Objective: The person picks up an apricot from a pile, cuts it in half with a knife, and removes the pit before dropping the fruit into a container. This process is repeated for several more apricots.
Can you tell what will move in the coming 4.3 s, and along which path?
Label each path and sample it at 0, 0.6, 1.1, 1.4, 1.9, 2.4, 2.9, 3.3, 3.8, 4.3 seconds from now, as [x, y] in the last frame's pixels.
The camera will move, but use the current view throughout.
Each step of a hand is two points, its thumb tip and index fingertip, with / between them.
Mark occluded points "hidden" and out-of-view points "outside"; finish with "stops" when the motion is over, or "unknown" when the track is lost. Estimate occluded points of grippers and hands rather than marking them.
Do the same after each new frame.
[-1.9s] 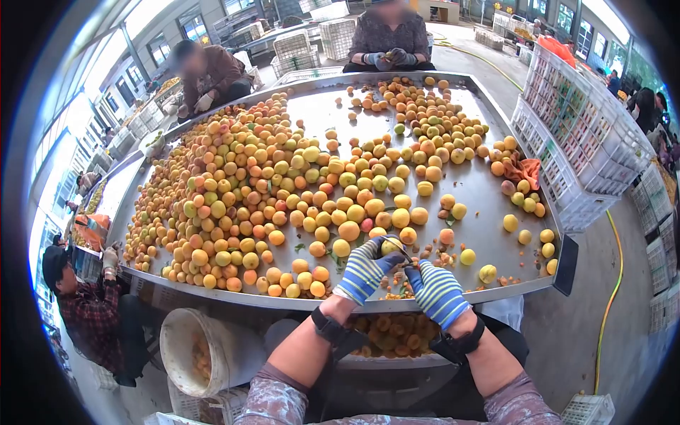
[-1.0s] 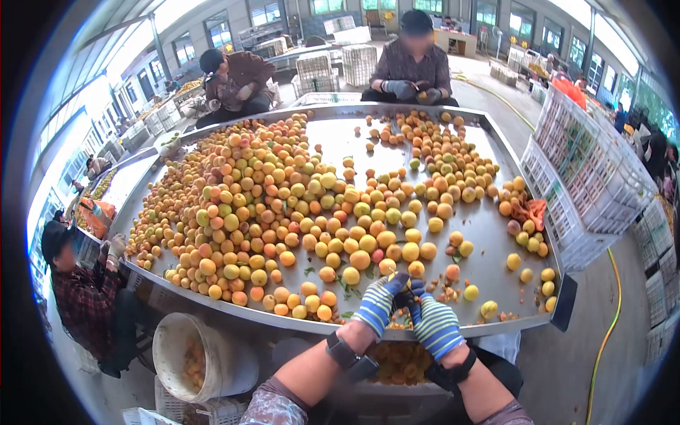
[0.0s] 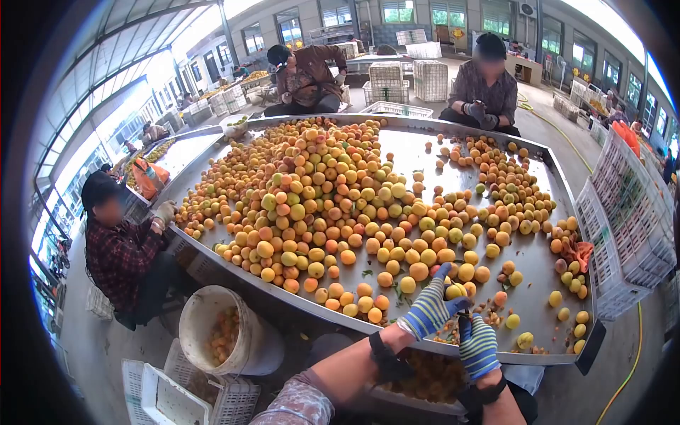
curved knife with red handle: [466, 314] [466, 309] [487, 306] [485, 301] [488, 305] [474, 317] [473, 303] [483, 301] [543, 300] [535, 296]
yellow apricot: [455, 292] [454, 294] [471, 313] [472, 309] [464, 305] [455, 300] [446, 296] [450, 303] [477, 339] [480, 337]
left hand: [462, 299]/[450, 265] [461, 300]/[453, 286] [467, 300]/[470, 307] [475, 308]/[472, 304] [473, 304]/[474, 309] [458, 333]/[461, 324] [447, 286]/[451, 283] [445, 286]/[455, 292] [481, 309]/[486, 333] [474, 315]/[476, 325]
right hand: [463, 319]/[467, 320] [461, 323]/[454, 332] [484, 312]/[487, 310] [483, 306]/[482, 308] [484, 309]/[484, 313] [471, 319]/[479, 321] [468, 307]/[467, 303] [474, 305]/[474, 305] [534, 294]/[523, 305] [527, 293]/[517, 300]

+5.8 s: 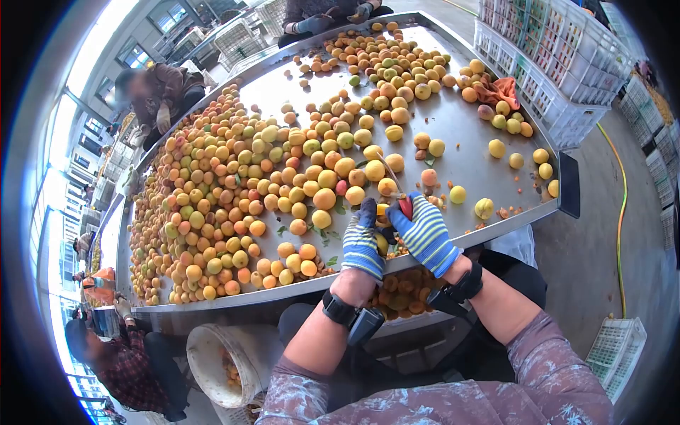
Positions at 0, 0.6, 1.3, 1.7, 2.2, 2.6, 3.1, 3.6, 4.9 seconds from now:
curved knife with red handle: [401, 195] [408, 195] [419, 189] [407, 196] [384, 226] [382, 225] [383, 272] [386, 259] [405, 175]
yellow apricot: [382, 221] [392, 217] [405, 211] [393, 214] [375, 229] [381, 234] [372, 299] hidden hidden
left hand: [367, 200]/[379, 203] [392, 210]/[400, 206] [388, 208]/[390, 208] [356, 208]/[369, 211] [363, 212]/[385, 204] [368, 215]/[380, 209] [359, 221]/[362, 215] [360, 220]/[364, 215] [413, 241]/[416, 236]
right hand: [388, 209]/[400, 206] [397, 207]/[407, 205] [408, 205]/[407, 200] [396, 211]/[392, 205] [370, 242]/[373, 225] [372, 243]/[369, 235] [380, 294]/[372, 276] [391, 280]/[383, 271] [406, 180]/[393, 195]

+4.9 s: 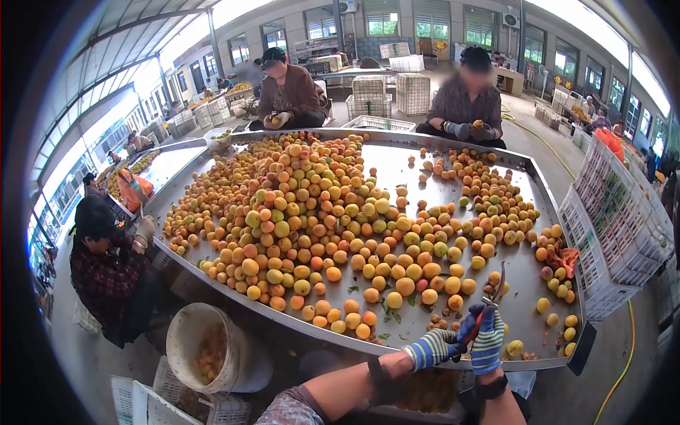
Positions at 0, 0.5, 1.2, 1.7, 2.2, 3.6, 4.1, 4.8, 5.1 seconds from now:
curved knife with red handle: [490, 302] [495, 302] [487, 304] [472, 308] [462, 313] [465, 314] [455, 320] [461, 318] [464, 322]
large orange apricot: [405, 286] [405, 286] [410, 293] [415, 299] [435, 310] [443, 312] [438, 308] [453, 308] [450, 311]
yellow apricot: [394, 300] [394, 300] [399, 313] [402, 322] hidden hidden hidden hidden hidden
left hand: [463, 349]/[465, 347] [470, 353]/[477, 347] [411, 292]/[411, 274] [425, 303]/[419, 290] [432, 300]/[444, 301] [448, 309]/[450, 297] [437, 295]/[446, 291] [453, 301]/[465, 303] [456, 309]/[459, 299]
right hand: [491, 306]/[473, 311] [500, 305]/[482, 311] [489, 307]/[476, 315] [476, 312]/[463, 320] [463, 320]/[456, 321] [468, 317]/[460, 333] [452, 331]/[452, 327] [458, 332]/[465, 325] [459, 330]/[464, 328]

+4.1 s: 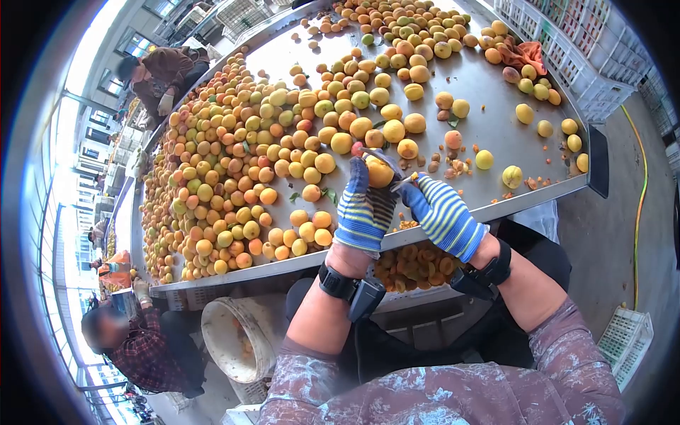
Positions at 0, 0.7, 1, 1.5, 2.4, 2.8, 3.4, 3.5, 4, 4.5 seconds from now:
curved knife with red handle: [399, 178] [410, 172] [415, 175] [416, 180] [416, 180] [407, 183] [408, 182] [411, 177] [408, 179] [434, 170]
large orange apricot: [378, 171] [395, 162] [393, 167] [390, 171] [390, 172] [387, 174] [393, 171] [392, 164] [393, 166] [415, 171]
left hand: [354, 161]/[372, 147] [378, 157]/[406, 149] [389, 166]/[395, 148] [390, 170]/[399, 162] [372, 161]/[397, 158] [391, 171]/[395, 161] [394, 170]/[395, 150] [401, 169]/[385, 141] [402, 173]/[383, 144] [405, 170]/[413, 159]
right hand: [402, 197]/[404, 189] [415, 191]/[422, 178] [412, 190]/[422, 183] [414, 194]/[422, 189] [416, 194]/[423, 186] [411, 196]/[417, 188] [404, 200]/[406, 204] [409, 194]/[414, 188] [414, 207]/[403, 194] [413, 183]/[422, 147]

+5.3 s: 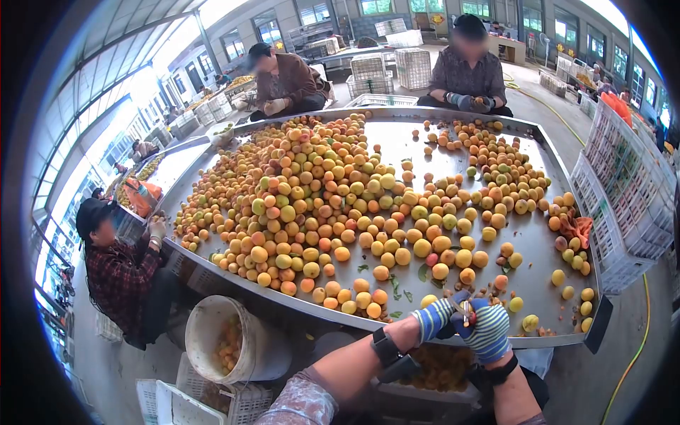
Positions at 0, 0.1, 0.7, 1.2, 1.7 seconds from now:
curved knife with red handle: [467, 312] [469, 313] [463, 330] [490, 298] [497, 284]
large orange apricot: [463, 309] [464, 309] [465, 322] [479, 302] hidden
left hand: [474, 307]/[474, 308] [471, 310]/[471, 308] [475, 337]/[486, 313] [478, 298]/[475, 293] [475, 285]/[469, 279]
right hand: [455, 316]/[471, 308] [450, 316]/[469, 307] [457, 334]/[468, 318] [471, 304]/[486, 302] [486, 286]/[481, 287]

